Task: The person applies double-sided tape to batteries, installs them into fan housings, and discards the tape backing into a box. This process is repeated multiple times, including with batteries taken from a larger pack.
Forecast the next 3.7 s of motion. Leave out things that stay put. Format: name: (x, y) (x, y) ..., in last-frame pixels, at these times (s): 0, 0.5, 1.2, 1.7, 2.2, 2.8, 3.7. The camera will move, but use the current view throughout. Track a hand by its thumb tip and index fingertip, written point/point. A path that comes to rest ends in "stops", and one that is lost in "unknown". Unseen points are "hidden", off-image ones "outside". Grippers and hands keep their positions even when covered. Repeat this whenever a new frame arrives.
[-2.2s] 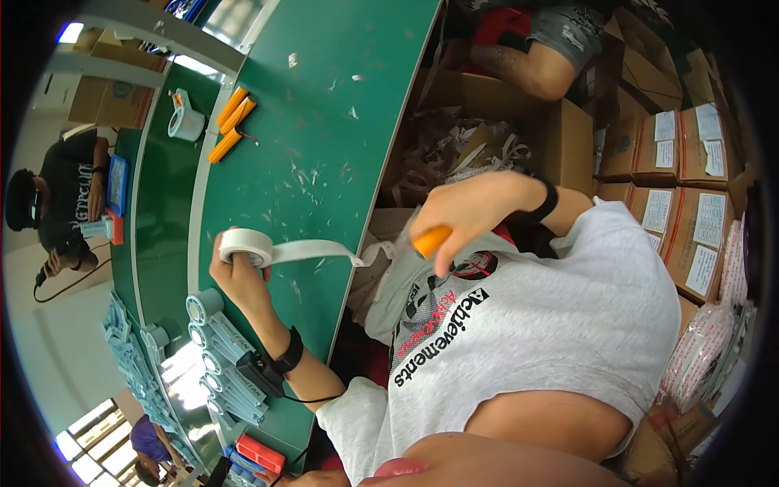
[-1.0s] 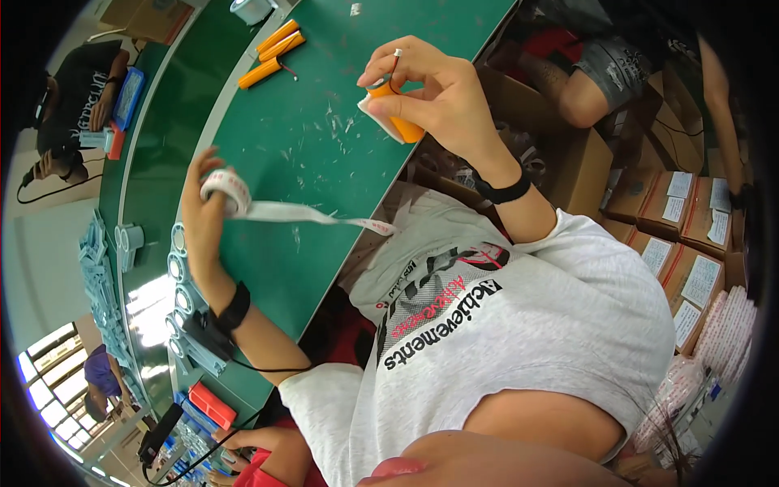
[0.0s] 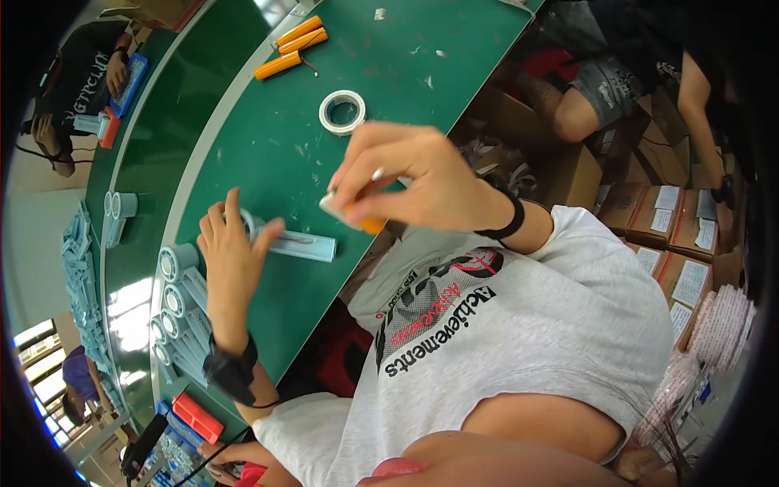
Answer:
orange battery with wire: (363, 215) hidden hidden hidden hidden (299, 234) hidden
light blue fan housing: (278, 239) (261, 238) (257, 252) (252, 249) (250, 248) (255, 259) (212, 18)
light blue fan housing: (123, 211) (123, 211) (123, 211) (123, 211) (123, 211) (123, 211) (161, 102)
light blue fan housing: (110, 212) (110, 212) (110, 212) (110, 212) (110, 212) (110, 212) (140, 110)
left hand: (262, 236)/(246, 206) (282, 241)/(281, 226) (280, 244)/(273, 240) (245, 232)/(242, 228) (247, 235)/(244, 226) (257, 258)/(242, 227) (169, 123)/(143, 133)
right hand: (356, 211)/(342, 202) (312, 250)/(303, 243) (330, 242)/(307, 251) (309, 256)/(287, 260) (324, 269)/(279, 248) (330, 259)/(282, 245) (218, 38)/(214, 25)

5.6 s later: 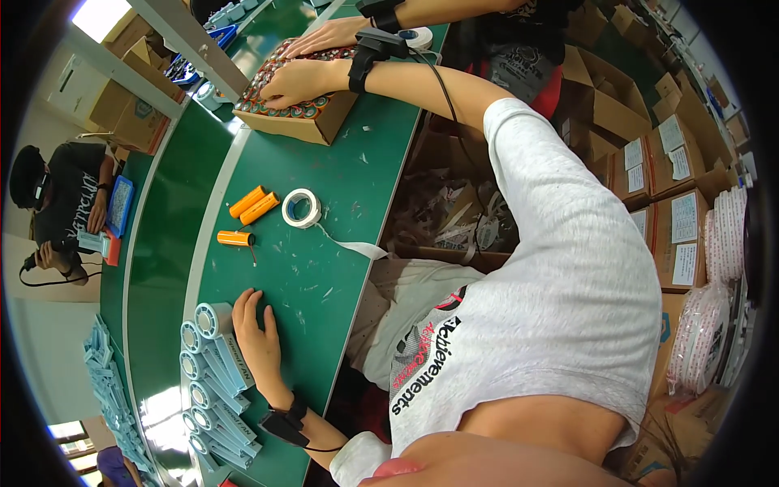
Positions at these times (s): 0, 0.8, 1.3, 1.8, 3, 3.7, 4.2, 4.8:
white double-sided tape roll: (301, 208) (301, 208) (301, 208) (301, 208) (289, 231) (255, 283) (291, 294) (296, 293)
bunch of orange batteries: hidden (286, 97) (250, 86) (266, 155) (260, 145) stops
orange battery with wire: hidden hidden hidden (320, 277) (332, 267) (362, 344) (335, 275) (302, 267)
white tape backing strip: (359, 248) (359, 248) (359, 248) (359, 248) (312, 251) (306, 314) (344, 317) (335, 307)
left hand: (266, 309)/(258, 294) (266, 307)/(259, 294) (266, 309)/(258, 297) (271, 308)/(260, 295) (279, 233)/(269, 232) (240, 280)/(233, 269) (270, 289)/(258, 268) (286, 289)/(283, 271)
right hand: (271, 108)/(278, 97) (270, 94)/(284, 82) (183, 86)/(199, 63) (247, 142)/(249, 132) (343, 270)/(346, 252) (363, 330)/(358, 322) (337, 280)/(328, 283) (293, 263)/(280, 252)

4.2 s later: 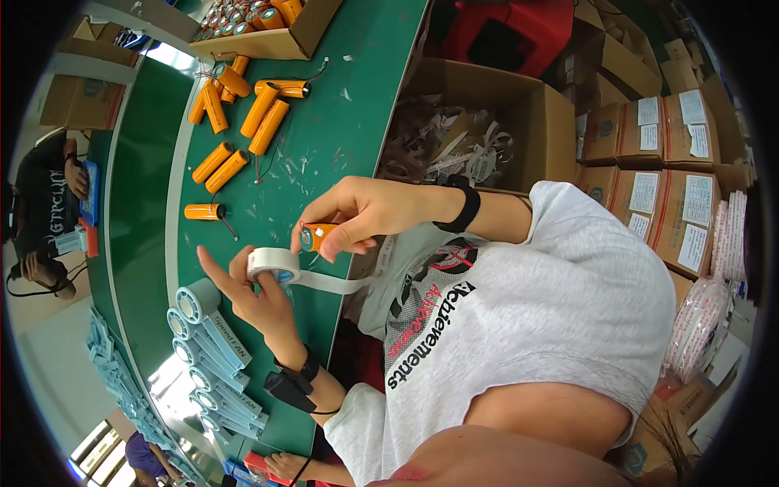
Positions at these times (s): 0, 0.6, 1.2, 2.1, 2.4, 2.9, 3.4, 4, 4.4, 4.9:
white double-sided tape roll: (273, 265) (278, 263) (303, 227) hidden hidden (300, 227) stops
orange battery with wire: (320, 237) (282, 234) (355, 30) (265, 316) (235, 332) hidden hidden (225, 352) (232, 335) (201, 274)
light blue fan housing: (206, 312) (206, 312) (206, 312) (247, 303) (248, 304) (240, 320) (238, 327) (223, 341) (222, 339) (190, 286)
white tape backing strip: (335, 285) (324, 273) (349, 251) hidden hidden hidden hidden hidden hidden (342, 249)
left hand: (249, 261)/(231, 242) (267, 257)/(261, 238) (284, 225)/(247, 207) (247, 310)/(216, 299) (267, 300)/(251, 291) (245, 304)/(237, 306) (236, 304)/(229, 304) (238, 304)/(230, 305) (237, 303)/(227, 297) (186, 299)/(165, 275)
right hand: (323, 254)/(313, 253) (268, 239)/(253, 224) outside (291, 280)/(258, 269) (272, 300)/(254, 308) (292, 298)/(273, 311) (276, 311)/(255, 323) (271, 311)/(257, 323) (296, 288)/(266, 297) (196, 204)/(198, 195)

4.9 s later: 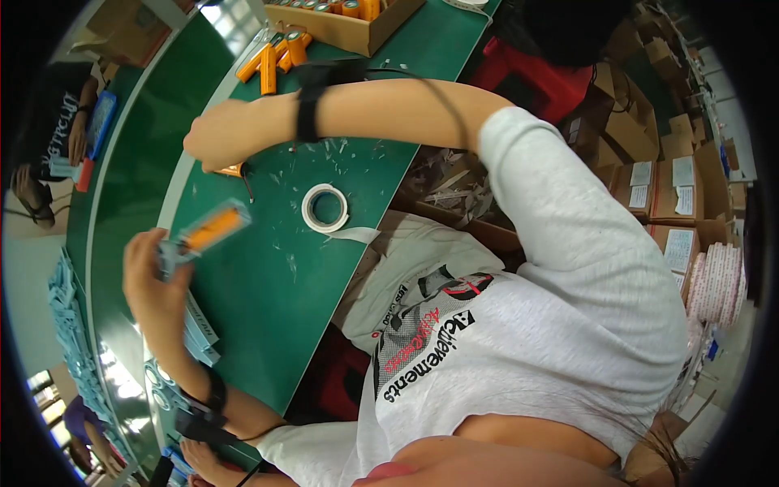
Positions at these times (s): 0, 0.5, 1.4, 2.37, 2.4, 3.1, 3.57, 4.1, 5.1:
white double-sided tape roll: (325, 208) (325, 208) (302, 214) (288, 223) (291, 222) (311, 221) stops
orange battery with wire: (213, 228) (132, 193) (187, 96) (187, 96) (187, 96) (187, 96) (187, 96) hidden hidden
light blue fan housing: (195, 241) (132, 214) (179, 87) (179, 87) (179, 87) (179, 87) (179, 87) (179, 87) hidden
orange battery with wire: (230, 169) (202, 207) (366, 268) (311, 175) (309, 170) (365, 122) (343, 203) hidden hidden
light blue fan housing: (195, 323) (195, 323) (195, 323) (195, 323) (195, 323) (183, 307) (263, 251) (264, 277) (256, 292)
white tape backing strip: (357, 234) (357, 234) (342, 246) (345, 227) (347, 222) (368, 231) stops
left hand: (175, 267)/(159, 235) (131, 214)/(116, 196) (285, 212)/(276, 206) (284, 224)/(280, 217) (285, 223)/(281, 214) (177, 295)/(163, 263) (252, 266)/(233, 254) (277, 284)/(262, 277) (250, 289)/(247, 286)
right hand: (211, 170)/(214, 163) (220, 195)/(205, 191) (371, 269)/(366, 253) (310, 137)/(286, 152) (312, 128)/(287, 144) (364, 141)/(357, 108) (339, 209)/(323, 192) (315, 273)/(308, 283) (311, 312)/(275, 301)

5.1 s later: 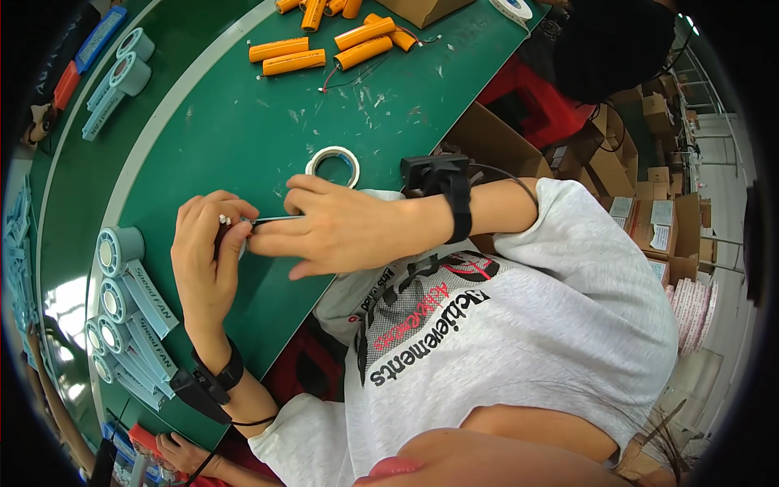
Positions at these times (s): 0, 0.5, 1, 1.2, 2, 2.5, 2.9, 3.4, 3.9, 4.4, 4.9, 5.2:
white double-sided tape roll: (332, 168) (332, 168) (332, 168) (332, 168) (332, 168) (317, 174) (255, 174) (294, 185) (302, 169) (343, 174) stops
orange battery with wire: hidden (281, 242) outside outside hidden hidden hidden hidden hidden hidden hidden hidden
light blue fan housing: (252, 228) (257, 228) outside outside outside outside hidden hidden hidden hidden hidden hidden
orange battery with wire: (364, 52) (364, 52) (364, 52) (364, 52) (336, 67) (419, 130) (421, 194) (297, 154) (360, 99) (479, 57) (395, 125) (331, 98)
light blue fan housing: (124, 83) (124, 83) (124, 83) (124, 83) (142, 237) (186, 210) (186, 210) (186, 210) (186, 210) (186, 210) (213, 171) (244, 143)
light blue fan housing: (131, 47) (131, 47) (152, 33) (158, 29) (126, 190) (140, 176) stops
white tape backing strip: (408, 185) (408, 185) (408, 185) (408, 185) (408, 185) (391, 196) (356, 208) (361, 205) (366, 206) stops
left hand: (241, 225)/(238, 220) (217, 255)/(213, 205) outside (165, 37)/(156, 2) (164, 231)/(119, 223) (283, 168)/(279, 155) (223, 158)/(235, 167) (272, 164)/(264, 163) (287, 162)/(299, 160) (268, 193)/(232, 128) (182, 189)/(165, 160) (230, 170)/(210, 143)
right hand: (304, 270)/(266, 247) (336, 237)/(298, 210) (396, 105)/(393, 85) (400, 106)/(397, 84) (331, 71)/(327, 64) (382, 173)/(373, 167) (400, 229)/(402, 225) (293, 170)/(288, 170) (326, 83)/(306, 63) (434, 79)/(445, 9) (360, 128)/(351, 92) (315, 127)/(301, 109)

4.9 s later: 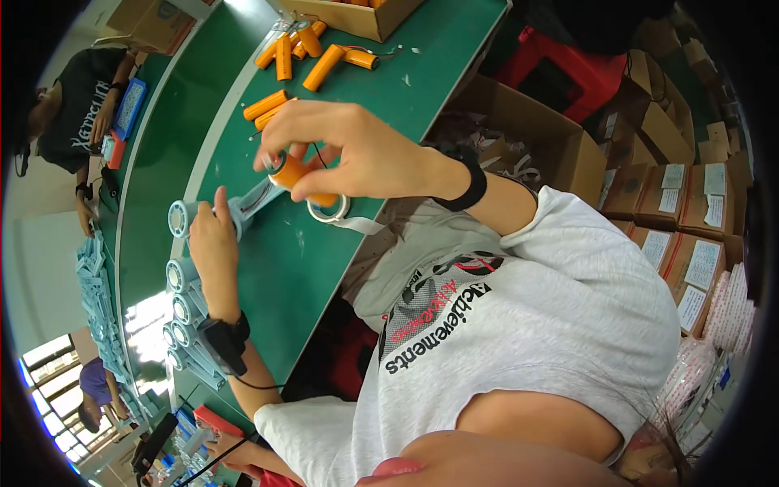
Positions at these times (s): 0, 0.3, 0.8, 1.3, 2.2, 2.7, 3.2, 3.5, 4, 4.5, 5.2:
orange battery with wire: (302, 181) (286, 159) (275, 152) (278, 162) (282, 178) (285, 187) (285, 193) (285, 187) (257, 166) hidden hidden
light blue fan housing: (247, 207) (249, 194) (248, 185) (242, 188) (234, 200) (239, 196) (235, 197) (241, 193) (239, 168) (176, 152) (280, 85)
white tape backing strip: (362, 225) (362, 225) (362, 225) (362, 225) (362, 225) (362, 225) (362, 225) (362, 225) (362, 225) (362, 225) (556, 110)
left hand: (230, 221)/(214, 201) (255, 207)/(237, 190) (267, 193)/(252, 191) (252, 190)/(242, 196) (238, 193)/(233, 198) (241, 200)/(237, 195) (245, 202)/(243, 192) (250, 193)/(242, 176) (225, 186)/(218, 164) (187, 137)/(157, 118) (471, 151)/(455, 121)
right hand: (300, 180)/(277, 162) (288, 177)/(270, 169) (279, 161)/(269, 152) (285, 171)/(272, 167) (281, 185)/(244, 191) (286, 189)/(239, 186) (299, 191)/(257, 189) (279, 181)/(238, 159) (371, 190)/(372, 168) (377, 216)/(373, 203) (555, 91)/(564, 80)

